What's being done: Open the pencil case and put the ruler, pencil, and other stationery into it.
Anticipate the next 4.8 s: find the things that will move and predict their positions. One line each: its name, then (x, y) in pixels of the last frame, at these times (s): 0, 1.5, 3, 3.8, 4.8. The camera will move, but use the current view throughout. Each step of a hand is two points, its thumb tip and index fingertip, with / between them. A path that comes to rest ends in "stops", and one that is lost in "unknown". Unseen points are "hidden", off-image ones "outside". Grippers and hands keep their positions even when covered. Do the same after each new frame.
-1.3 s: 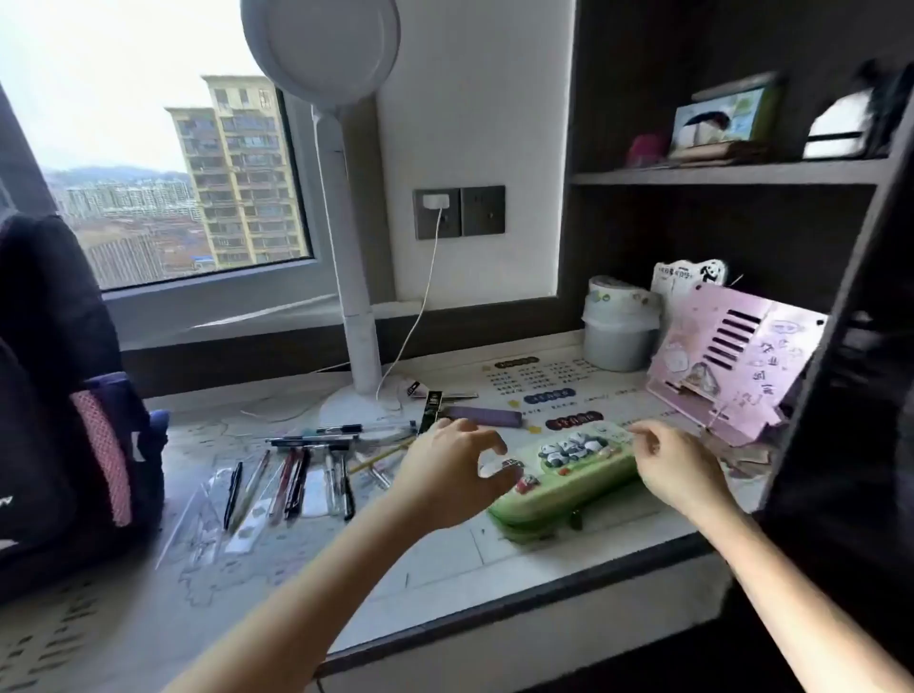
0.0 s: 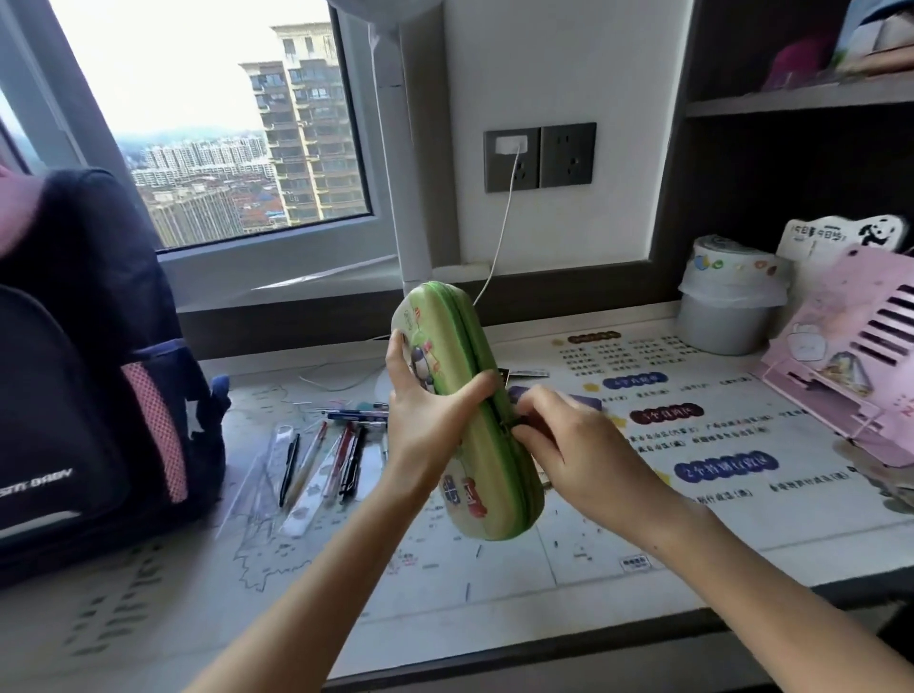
green pencil case: (468, 412) (598, 555) (626, 493) stops
thin black pen refill: hidden (573, 472) (535, 420) (633, 419) hidden
left hand: (496, 375)/(403, 318) (573, 625)/(621, 491) (511, 456)/(514, 442) (506, 459)/(508, 446) (527, 448)/(525, 444)
right hand: (510, 421)/(504, 418) (593, 469)/(586, 452) (523, 444)/(558, 448) (666, 430)/(672, 439) (573, 393)/(552, 393)

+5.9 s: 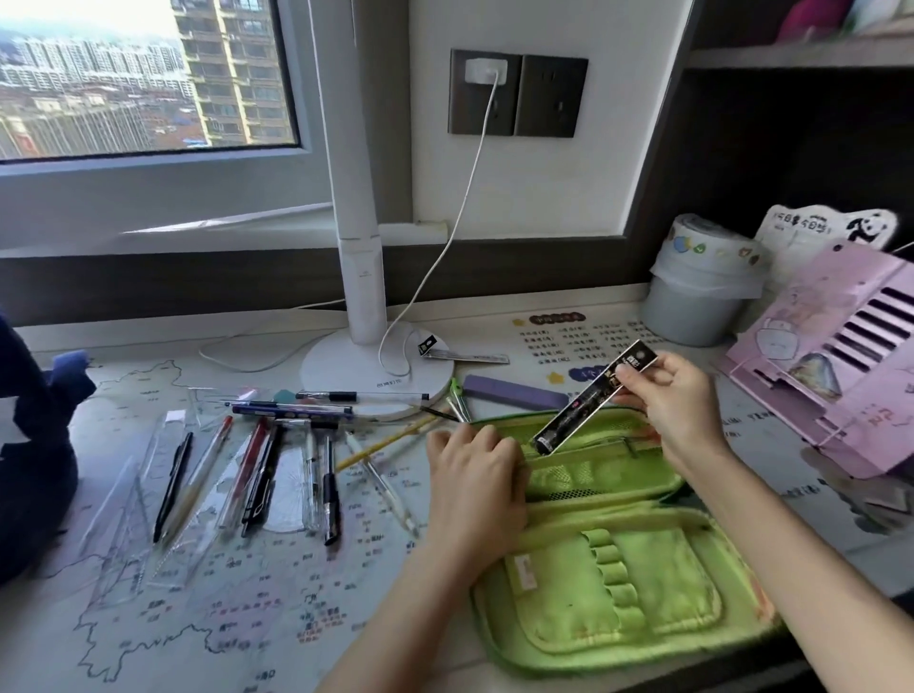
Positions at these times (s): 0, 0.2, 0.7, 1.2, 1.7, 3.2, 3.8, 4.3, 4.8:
green pencil case: (607, 532) (612, 527) (612, 532) (596, 527) (600, 528) (582, 519) (613, 526) (615, 529) (596, 527)
black refill packet: (594, 397) (574, 439) hidden hidden hidden hidden hidden hidden hidden
black refill packet: (464, 354) (464, 354) (464, 354) (464, 354) (464, 354) (459, 353) (516, 422) hidden hidden
left hand: (524, 475)/(509, 478) (523, 456)/(512, 462) (519, 452)/(511, 459) (513, 454)/(508, 448) (516, 453)/(510, 450) (515, 444)/(507, 444) (518, 446)/(509, 448) (516, 446)/(506, 448) (508, 447)/(501, 446)
right hand: (618, 372)/(625, 361) (585, 429)/(579, 408) (577, 403)/(536, 438) (431, 419)/(436, 408) (438, 414)/(439, 409) (493, 350)/(488, 353) (567, 444)/(556, 446) (576, 410)/(535, 437) (456, 418)/(472, 414)

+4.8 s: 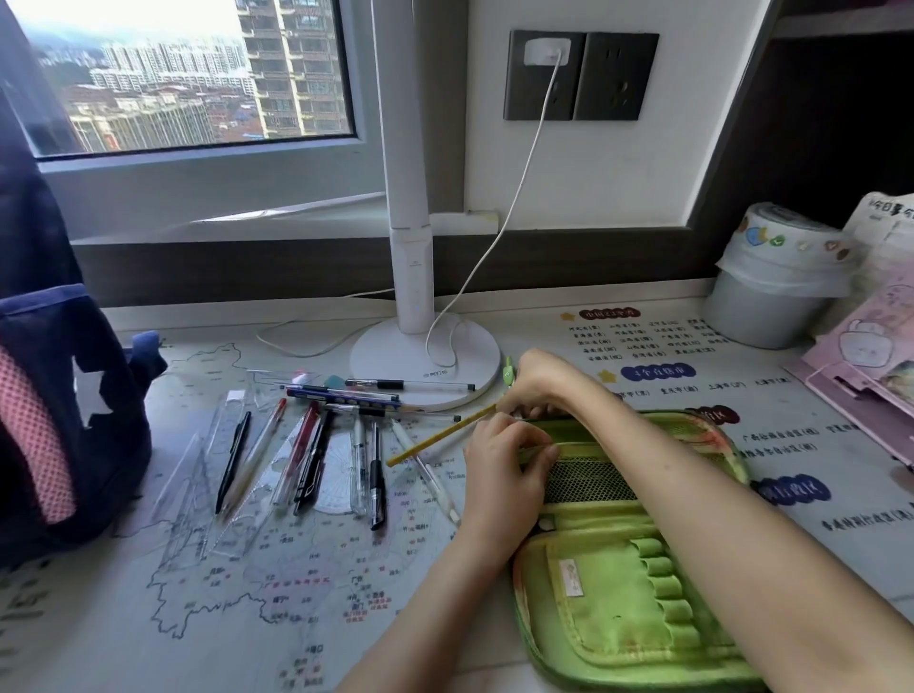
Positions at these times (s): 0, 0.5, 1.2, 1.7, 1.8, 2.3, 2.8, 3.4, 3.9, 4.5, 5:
green and silver compass: (510, 380) (599, 380) hidden hidden hidden hidden hidden hidden hidden hidden hidden
slim purple box: (559, 389) (559, 389) (559, 389) (553, 392) (563, 379) (649, 371) (647, 371) (586, 440) (591, 442) (560, 448) (560, 448)
left hand: (556, 446)/(549, 444) (561, 443)/(552, 444) (559, 441)/(554, 443) (568, 456)/(567, 457) (573, 458)/(570, 460) (553, 439)/(551, 434) (552, 433)/(544, 438) (554, 410)/(555, 421) (562, 443)/(564, 433) (694, 441)/(668, 438) (667, 430)/(670, 449)
right hand: (502, 412)/(519, 410) (594, 380)/(587, 367) (638, 441)/(606, 465) (571, 411)/(573, 390) (579, 396)/(586, 384) (643, 387)/(636, 394) (648, 390)/(641, 386) (626, 450)/(622, 438) (620, 438)/(609, 432) (705, 428)/(708, 457) (712, 428)/(714, 457)

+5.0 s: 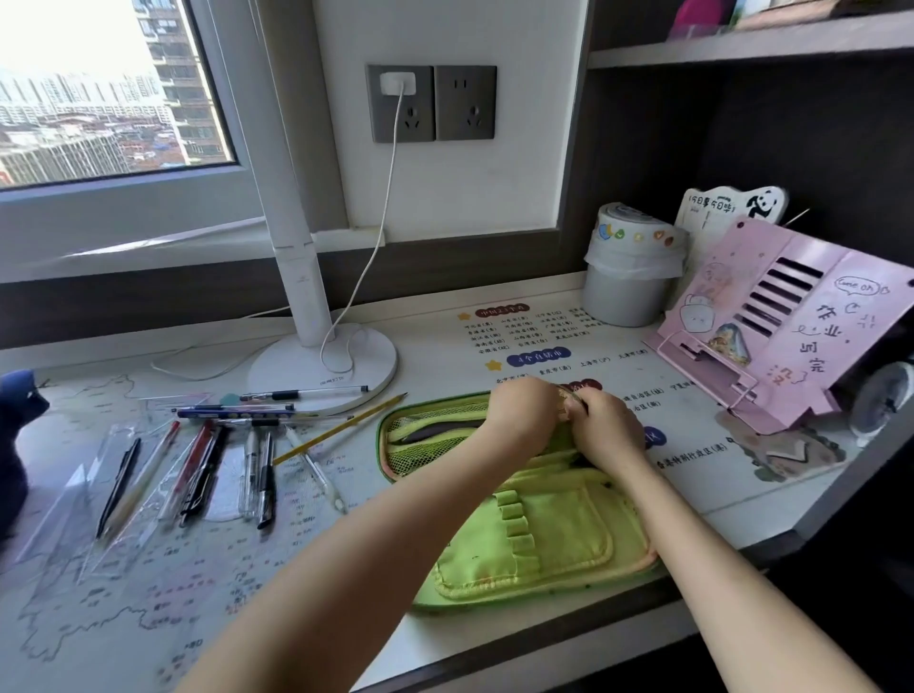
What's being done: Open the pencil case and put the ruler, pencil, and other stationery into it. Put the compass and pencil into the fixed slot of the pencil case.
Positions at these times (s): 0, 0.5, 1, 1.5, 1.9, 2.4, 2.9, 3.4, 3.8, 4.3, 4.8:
green pencil case: (514, 493) (488, 481) (460, 475) (453, 482) (459, 479) stops
clear stencil ruler: (143, 523) (143, 523) (143, 523) (143, 523) (143, 523) (120, 536) (93, 551) (130, 687) (125, 688) (448, 493) (403, 584)
red gel pen: (187, 469) (187, 469) (187, 469) (187, 469) (187, 469) (187, 469) (187, 469) (224, 489) (255, 506) (225, 514) (197, 509)
thick black pen: (204, 473) (204, 473) (204, 473) (204, 473) (204, 473) (204, 473) (204, 473) (199, 491) (234, 464) stops
left hand: (530, 403)/(531, 418) (378, 399)/(366, 419) (427, 563)/(423, 516) (404, 534)/(379, 528) (395, 432)/(382, 398) (191, 460)/(195, 451) (17, 669)/(137, 587) (215, 549)/(245, 499) (251, 486)/(266, 449) (198, 500)/(209, 489) (141, 550)/(102, 528)
right hand: (572, 398)/(574, 421) (566, 389)/(564, 405) (537, 390)/(545, 378) (470, 419)/(466, 411) (473, 419)/(467, 411) (318, 450)/(322, 448) (71, 622)/(143, 559) outside/(184, 658) (239, 676)/(254, 649) (569, 446)/(559, 434) (446, 499)/(435, 489)

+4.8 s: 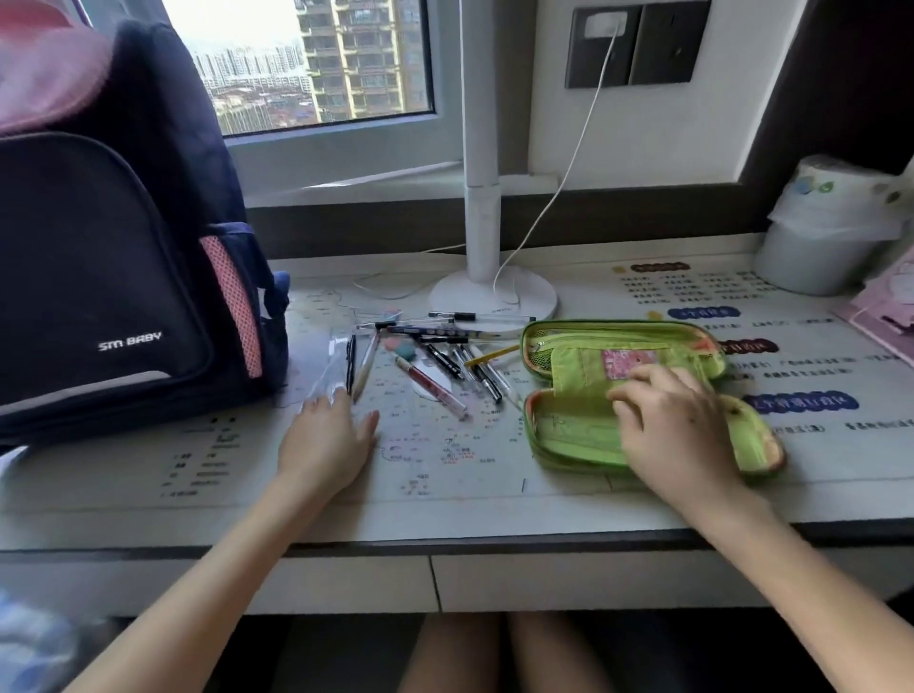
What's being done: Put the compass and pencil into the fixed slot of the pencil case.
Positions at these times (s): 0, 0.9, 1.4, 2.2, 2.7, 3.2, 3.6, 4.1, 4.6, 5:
clear straight ruler: (337, 372) (376, 458) (416, 467) (643, 435) stops
clear set square: (320, 386) (391, 534) (333, 345) (558, 333) (635, 408) (655, 431) (602, 429) hidden hidden hidden
clear protractor: (427, 380) (427, 380) (427, 380) (427, 380) (427, 380) (427, 380) (425, 390) (422, 403) (419, 417) (424, 450)
red gel pen: (431, 387) (431, 387) (431, 387) (431, 387) (431, 387) (431, 387) (431, 387) (409, 369) (378, 383) hidden
left hand: (373, 409)/(342, 391) (370, 573)/(403, 552) (326, 362)/(327, 349) (535, 345)/(539, 343) (610, 396)/(595, 401) (621, 414)/(613, 422) (508, 364)/(495, 378) (401, 378)/(428, 372) (389, 376)/(390, 371) (386, 364)/(397, 355)
right hand: (628, 410)/(616, 402) (404, 489)/(367, 460) (486, 555)/(447, 515) (693, 439)/(696, 434) (770, 415)/(743, 414) (676, 424)/(668, 417) (631, 404)/(627, 402) (434, 377)/(428, 372) (419, 479)/(434, 432) (418, 534)/(422, 453)

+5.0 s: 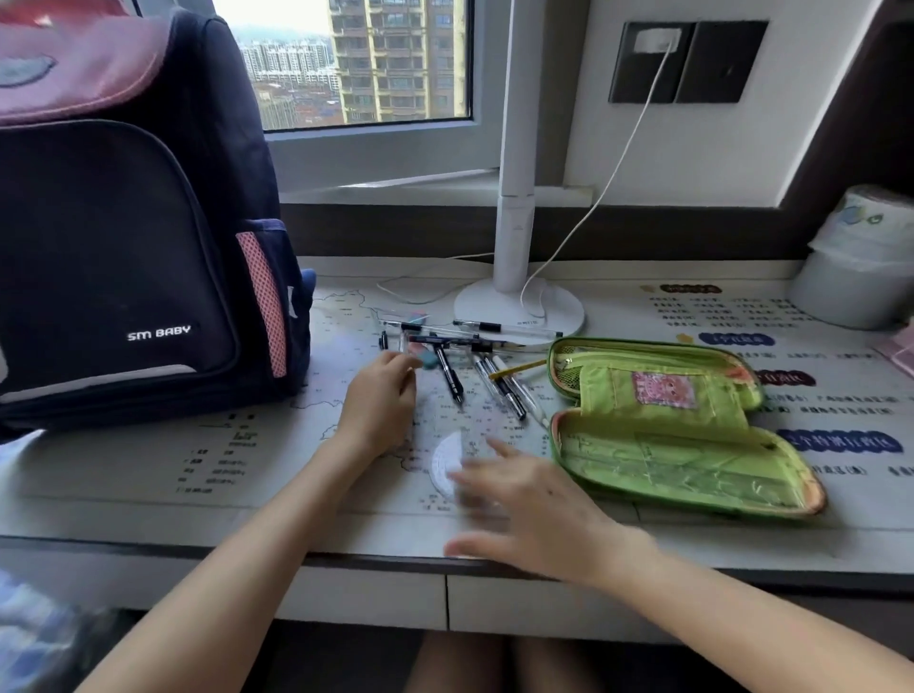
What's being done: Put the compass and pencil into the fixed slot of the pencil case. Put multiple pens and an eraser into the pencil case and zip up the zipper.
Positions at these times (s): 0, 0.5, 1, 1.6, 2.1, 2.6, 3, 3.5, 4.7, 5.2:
clear protractor: (448, 464) (546, 463) (643, 463) hidden hidden hidden hidden hidden hidden hidden
clear set square: (400, 327) (400, 327) (400, 327) (389, 321) (392, 322) (551, 315) (698, 467) hidden hidden hidden
yellow pencil: (520, 369) (520, 369) (520, 369) (520, 369) (520, 369) (520, 369) (520, 369) (520, 369) (552, 395) (594, 413)
left hand: (411, 372)/(422, 362) (438, 374)/(453, 366) (438, 373)/(457, 372) (380, 290)/(373, 297) (409, 296)/(380, 302) (540, 308)/(535, 305) (610, 376)/(586, 349) (660, 444)/(669, 440) (499, 368)/(499, 412) (501, 393)/(517, 393)
right hand: (439, 553)/(445, 467) (506, 522)/(491, 510) (625, 465)/(606, 450) (531, 370)/(490, 372) (528, 377)/(499, 383) (606, 340)/(595, 317) (708, 443)/(700, 439) (786, 394)/(782, 389) (498, 387)/(502, 388) (728, 411)/(726, 404)

